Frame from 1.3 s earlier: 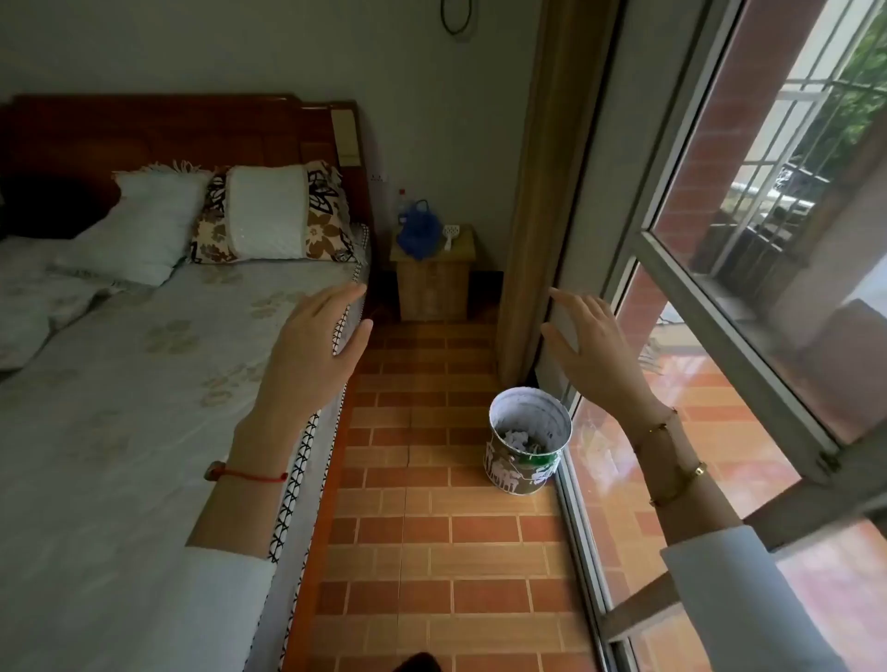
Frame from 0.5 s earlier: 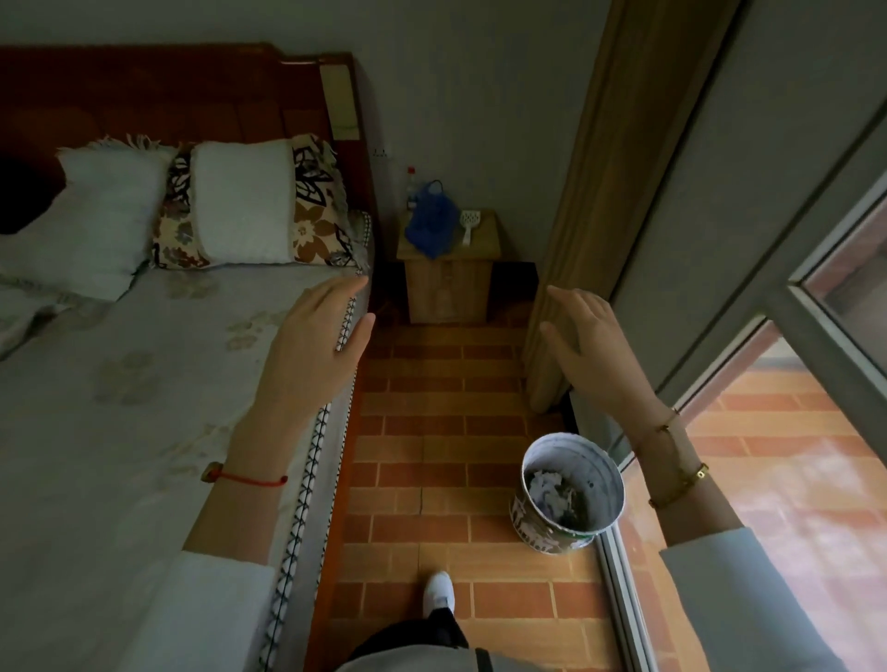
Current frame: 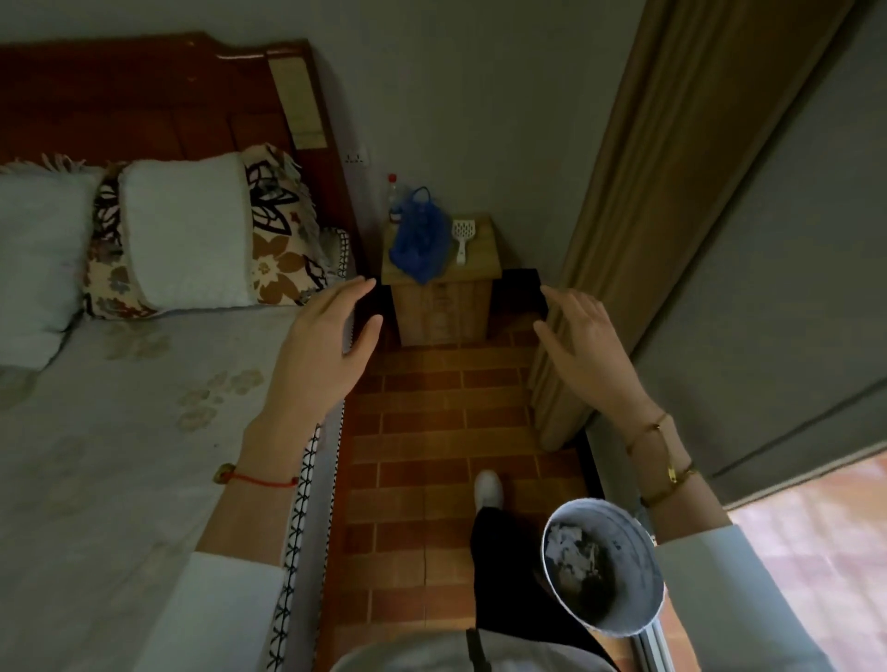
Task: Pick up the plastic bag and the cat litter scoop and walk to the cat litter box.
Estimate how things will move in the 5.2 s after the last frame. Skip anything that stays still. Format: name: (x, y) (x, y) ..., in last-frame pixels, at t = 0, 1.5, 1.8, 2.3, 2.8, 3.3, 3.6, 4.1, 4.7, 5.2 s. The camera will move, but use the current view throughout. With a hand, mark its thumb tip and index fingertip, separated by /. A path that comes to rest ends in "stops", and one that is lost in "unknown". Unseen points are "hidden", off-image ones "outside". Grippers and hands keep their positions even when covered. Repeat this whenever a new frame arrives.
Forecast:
blue plastic bag: (420, 238) (420, 238) (420, 238) (421, 236) (414, 192) (393, 164) (380, 174) (368, 230) (362, 463) outside
white slotted litter scoop: (463, 237) (463, 237) (463, 237) (463, 235) (460, 184) (419, 136) (391, 142) (334, 199) (272, 440) outside
left hand: (377, 315)/(371, 278) (401, 199)/(391, 202) (408, 235)/(388, 246) (404, 250)/(401, 255) (400, 194)/(394, 195) (380, 167)/(373, 165) (381, 183)/(376, 180) (380, 237)/(373, 257) (391, 504)/(388, 518) outside
right hand: (539, 323)/(545, 285) (460, 180)/(464, 183) (457, 227)/(463, 231) (458, 243)/(461, 246) (458, 189)/(462, 192) (422, 143)/(425, 144) (398, 148)/(401, 152) (347, 206)/(348, 209) (286, 440)/(292, 444) outside

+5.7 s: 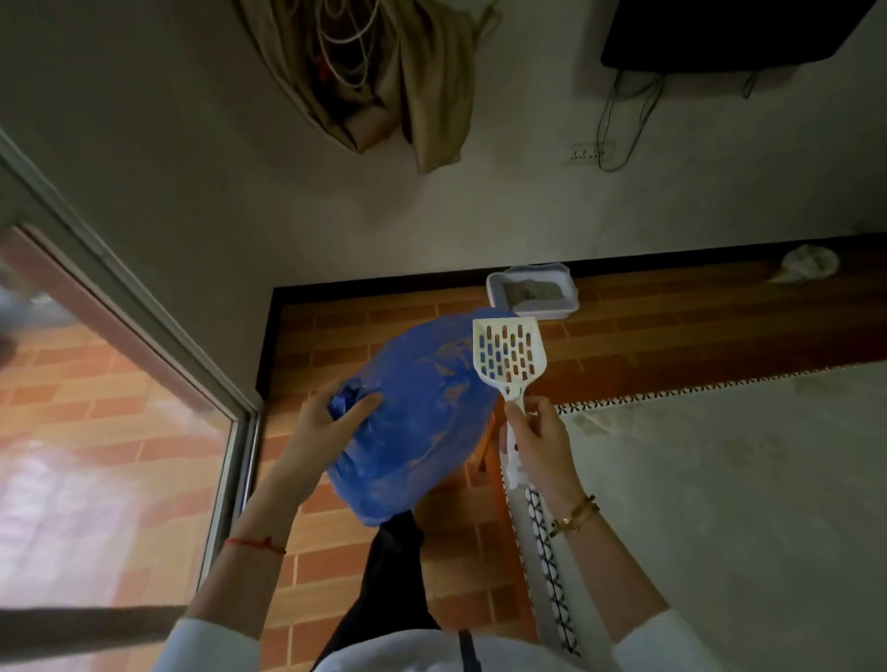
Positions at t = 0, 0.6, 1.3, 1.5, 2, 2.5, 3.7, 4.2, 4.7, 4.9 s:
blue plastic bag: (413, 413) (439, 199) (503, 132) (515, 124) (526, 120) (542, 126) (474, 275) (465, 307) stops
white slotted litter scoop: (513, 388) (504, 213) (553, 133) (559, 121) (563, 113) (574, 115) (483, 257) (476, 287) (484, 291) (488, 290)
left hand: (379, 394)/(379, 378) (418, 175)/(420, 174) (491, 107)/(486, 118) (507, 101)/(503, 105) (518, 95)/(515, 102) (536, 108)/(533, 111) (470, 271)/(463, 272) (467, 306)/(462, 308) (476, 311)/(458, 320) (477, 311)/(459, 314)
right hand: (506, 404)/(508, 408) (499, 222)/(499, 233) (550, 139)/(550, 151) (557, 125)/(556, 139) (562, 118)/(561, 130) (578, 121)/(580, 128) (488, 259)/(491, 262) (479, 288)/(482, 291) (487, 292)/(488, 296) (490, 290)/(491, 294)

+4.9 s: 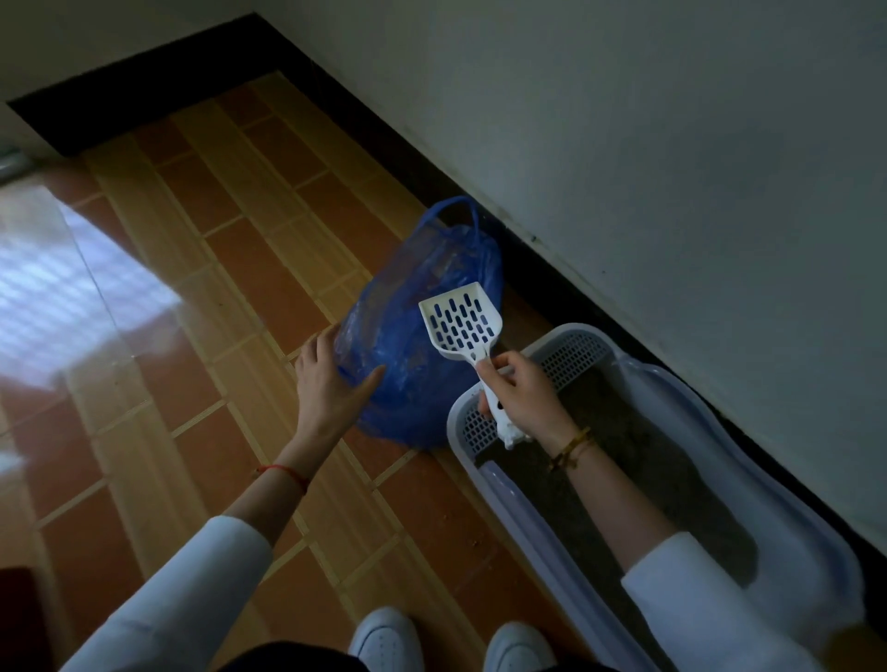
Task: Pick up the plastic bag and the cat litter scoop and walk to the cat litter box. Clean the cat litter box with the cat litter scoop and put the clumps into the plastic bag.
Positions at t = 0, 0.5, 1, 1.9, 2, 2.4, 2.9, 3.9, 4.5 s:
white slotted litter scoop: (473, 352) (607, 423) (685, 553) (642, 502) (638, 500) (646, 485) (638, 479) (482, 324) (471, 314)
left hand: (385, 368)/(339, 325) (499, 397)/(505, 370) (561, 433)/(567, 411) (539, 430)/(546, 408) (531, 432)/(544, 410) (530, 438)/(543, 416) (532, 437)/(542, 417) (429, 386)/(464, 365) (428, 401)/(458, 382)
right hand: (478, 362)/(479, 373) (619, 441)/(613, 452) (699, 560)/(693, 571) (657, 528)/(642, 526) (656, 528)/(640, 527) (658, 511)/(643, 511) (658, 502)/(641, 503) (496, 333)/(498, 343) (495, 339)/(490, 310)

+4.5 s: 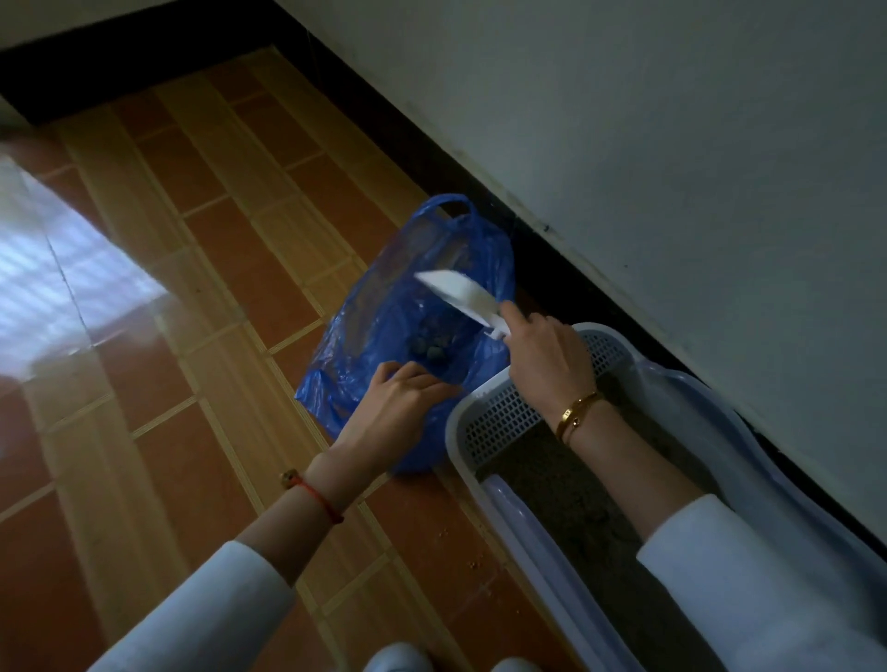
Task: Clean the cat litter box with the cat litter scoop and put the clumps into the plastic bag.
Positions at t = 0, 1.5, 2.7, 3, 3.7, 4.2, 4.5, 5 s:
white slotted litter scoop: (478, 308) (636, 557) (663, 487) (583, 398) (467, 321) (624, 458) (700, 576) (667, 521)
left hand: (426, 404)/(460, 384) (534, 442)/(553, 420) (528, 433)/(542, 404) (457, 399)/(465, 371) (435, 397)/(444, 369) (514, 413)/(523, 391) (545, 435)/(565, 410) (553, 438)/(569, 414)
right hand: (504, 336)/(500, 303) (653, 574)/(644, 578) (677, 520)/(666, 520) (603, 425)/(593, 427) (485, 346)/(485, 305) (641, 481)/(634, 486) (716, 588)/(707, 593) (677, 525)/(668, 534)

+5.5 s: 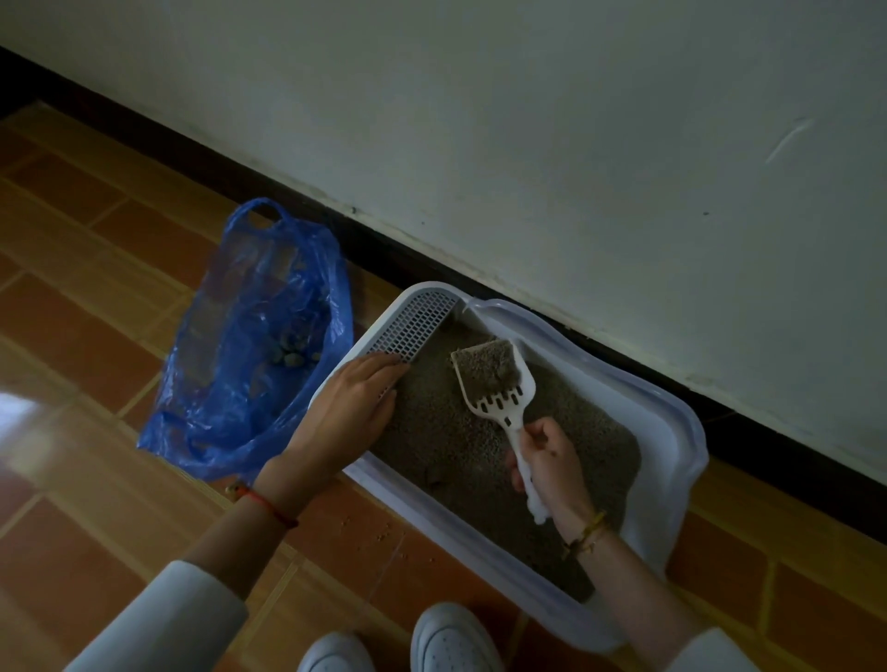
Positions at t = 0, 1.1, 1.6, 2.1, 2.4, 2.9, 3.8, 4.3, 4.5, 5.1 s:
white slotted litter scoop: (506, 413) (324, 312) (300, 299) (436, 348) (534, 476) (451, 477) (502, 417) (493, 407) (451, 372) (284, 320)
left hand: (391, 390)/(404, 369) (292, 402)/(296, 373) (293, 401)/(299, 372) (332, 393)/(345, 371) (368, 404)/(380, 377) (353, 395)/(369, 373) (360, 395)/(376, 369) (352, 400)/(368, 372) (333, 393)/(347, 374) (280, 407)/(291, 381)
right hand: (517, 435)/(511, 438) (347, 321)/(352, 320) (337, 327)/(320, 286) (459, 354)/(462, 364) (554, 473)/(558, 480) (460, 477)/(457, 484) (523, 439)/(514, 445) (514, 424)/(507, 427) (474, 388)/(467, 395) (311, 333)/(302, 302)

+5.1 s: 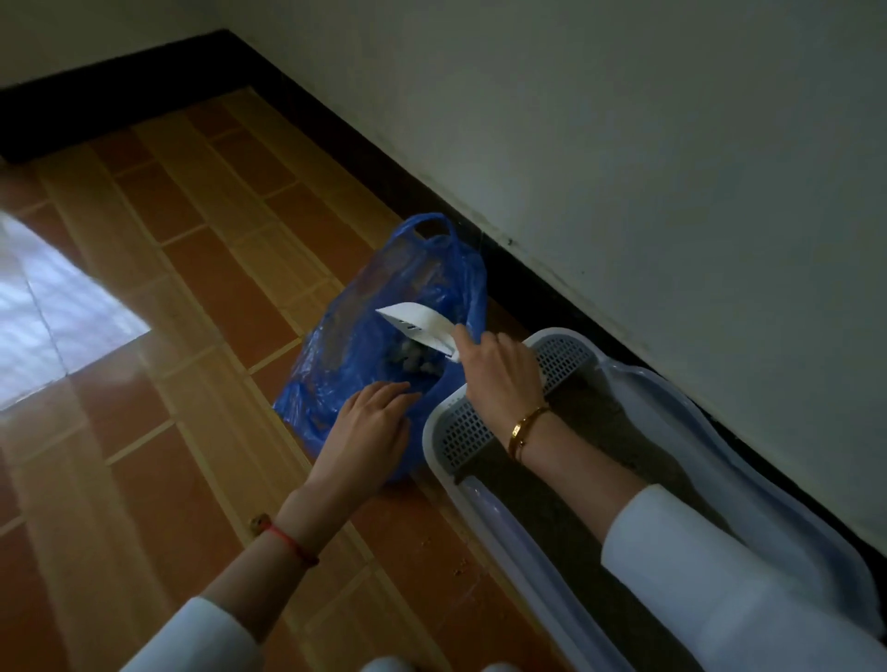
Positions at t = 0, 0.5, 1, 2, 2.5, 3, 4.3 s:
white slotted litter scoop: (437, 335) (573, 401) (664, 581) (632, 510) (633, 503) (619, 451) (574, 438)
left hand: (407, 416)/(418, 392) (454, 415)/(463, 397) (535, 437)/(544, 416) (504, 431)/(523, 407) (505, 429)/(525, 404) (501, 427)/(521, 401) (488, 425)/(498, 403)
right hand: (458, 355)/(457, 323) (589, 416)/(587, 422) (685, 586)/(682, 591) (651, 537)/(641, 542) (654, 524)/(643, 529) (643, 452)/(632, 469) (588, 458)/(582, 463)

